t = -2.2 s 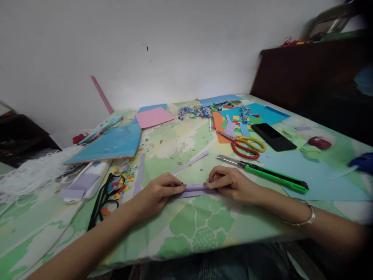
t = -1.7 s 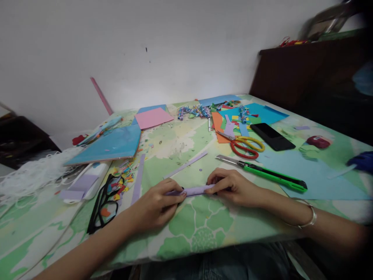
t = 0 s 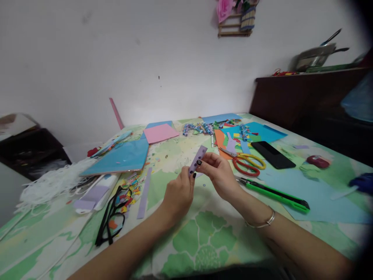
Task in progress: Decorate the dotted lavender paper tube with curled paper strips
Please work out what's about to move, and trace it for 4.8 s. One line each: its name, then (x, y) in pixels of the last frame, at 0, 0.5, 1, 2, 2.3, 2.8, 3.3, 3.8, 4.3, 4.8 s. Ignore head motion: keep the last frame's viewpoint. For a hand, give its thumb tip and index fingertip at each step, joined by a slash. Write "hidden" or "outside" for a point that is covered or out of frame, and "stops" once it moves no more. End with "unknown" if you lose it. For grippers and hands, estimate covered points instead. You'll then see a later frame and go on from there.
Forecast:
dotted lavender paper tube: (195, 166) (197, 179) (201, 186) (200, 184) (201, 185) (199, 185) (203, 184) (203, 184) (195, 181) (194, 185)
left hand: (192, 175)/(192, 176) (203, 178)/(202, 183) (208, 185)/(210, 191) (210, 182)/(205, 188) (211, 186)/(205, 190) (203, 177)/(206, 188) (204, 182)/(204, 197) (206, 184)/(205, 203) (201, 181)/(199, 199) (198, 177)/(199, 197)
right hand: (198, 163)/(199, 159) (200, 166)/(199, 161) (206, 168)/(205, 158) (200, 166)/(199, 159) (200, 165)/(198, 159) (203, 163)/(203, 155) (207, 162)/(200, 157) (208, 167)/(202, 147) (196, 163)/(196, 152) (192, 156)/(192, 152)

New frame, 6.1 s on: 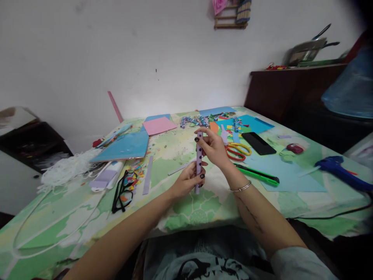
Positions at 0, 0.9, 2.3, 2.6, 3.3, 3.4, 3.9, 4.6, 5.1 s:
dotted lavender paper tube: (199, 162) (202, 157) (198, 150) (195, 149) (193, 150) (193, 150) (196, 151) (197, 156) (198, 156)
left hand: (206, 175)/(207, 165) (200, 168)/(199, 167) (196, 163)/(197, 168) (193, 159)/(193, 169) (191, 158)/(189, 168) (192, 159)/(189, 169) (195, 162)/(198, 167) (196, 173)/(202, 174) (196, 172)/(205, 171)
right hand: (196, 138)/(196, 134) (204, 131)/(202, 128) (205, 130)/(207, 127) (199, 136)/(204, 129) (194, 143)/(197, 131) (195, 142)/(197, 137) (199, 141)/(199, 136) stops

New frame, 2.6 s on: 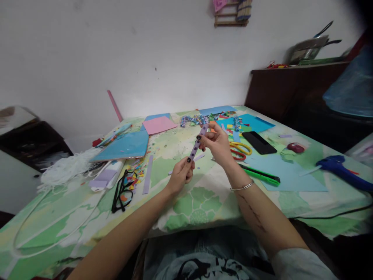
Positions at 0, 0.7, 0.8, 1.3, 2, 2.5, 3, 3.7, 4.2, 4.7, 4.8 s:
left hand: (193, 158)/(193, 168) (191, 157)/(189, 167) (192, 158)/(189, 168) (195, 161)/(198, 166) (195, 172)/(202, 174) (196, 171)/(205, 171) (192, 169)/(198, 167) (191, 164)/(197, 167) (195, 174)/(193, 173) (193, 163)/(195, 159) (189, 158)/(192, 158)
right hand: (198, 135)/(204, 128) (194, 142)/(196, 130) (194, 141)/(197, 136) (198, 140)/(199, 135) (199, 141)/(199, 137) (200, 141)/(200, 136) (206, 134)/(206, 130) (204, 137)/(203, 132) (201, 143)/(199, 136) (201, 140)/(201, 135) (198, 142)/(198, 136)

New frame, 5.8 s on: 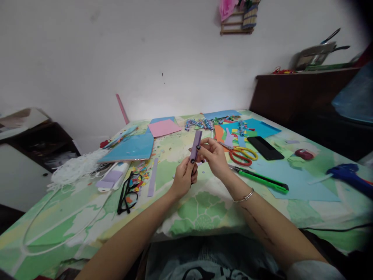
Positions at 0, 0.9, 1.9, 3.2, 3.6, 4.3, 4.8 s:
dotted lavender paper tube: (194, 154) (193, 155) (196, 159) (199, 160) (197, 158) (198, 158) (201, 154)
left hand: (196, 159)/(197, 164) (194, 164)/(193, 161) (199, 163)/(199, 165) (202, 164)/(201, 169) (199, 161)/(198, 167) (199, 164)/(205, 163) (199, 169)/(197, 171)
right hand: (198, 146)/(201, 147) (193, 150)/(194, 150) (196, 149)/(195, 147) (201, 143)/(203, 144) (193, 151)/(195, 155) (197, 151)/(196, 148) (201, 148)/(199, 145)

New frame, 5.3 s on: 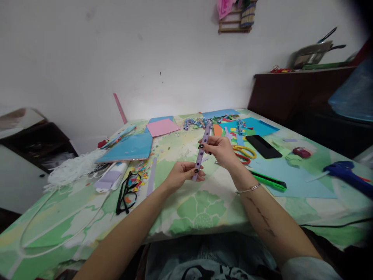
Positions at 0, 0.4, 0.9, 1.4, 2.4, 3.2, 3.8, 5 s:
dotted lavender paper tube: (201, 152) (200, 152) (195, 158) (191, 162) (192, 166) (178, 156) (178, 156) (181, 160)
left hand: (200, 169)/(203, 169) (201, 170)/(203, 167) (198, 168)/(191, 145) (195, 169)/(187, 138) (196, 174)/(190, 144) (184, 159)/(162, 134) (184, 162)/(167, 136) (181, 151)/(179, 137)
right hand: (200, 146)/(199, 143) (199, 147)/(198, 144) (192, 153)/(193, 153) (188, 158)/(190, 160) (193, 164)/(189, 161) (186, 170)/(182, 167) (187, 174)/(188, 175) (186, 178)/(184, 175)

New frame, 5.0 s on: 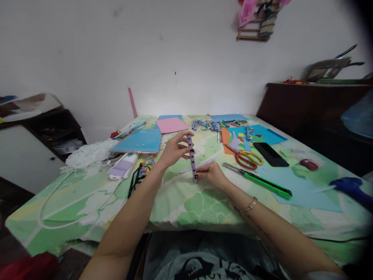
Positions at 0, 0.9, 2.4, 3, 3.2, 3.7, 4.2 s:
left hand: (194, 149)/(193, 136) (193, 144)/(191, 139) (191, 144)/(190, 141) (193, 143)/(194, 148) (193, 144)/(196, 148) (190, 143)/(193, 147) (192, 142)/(192, 150)

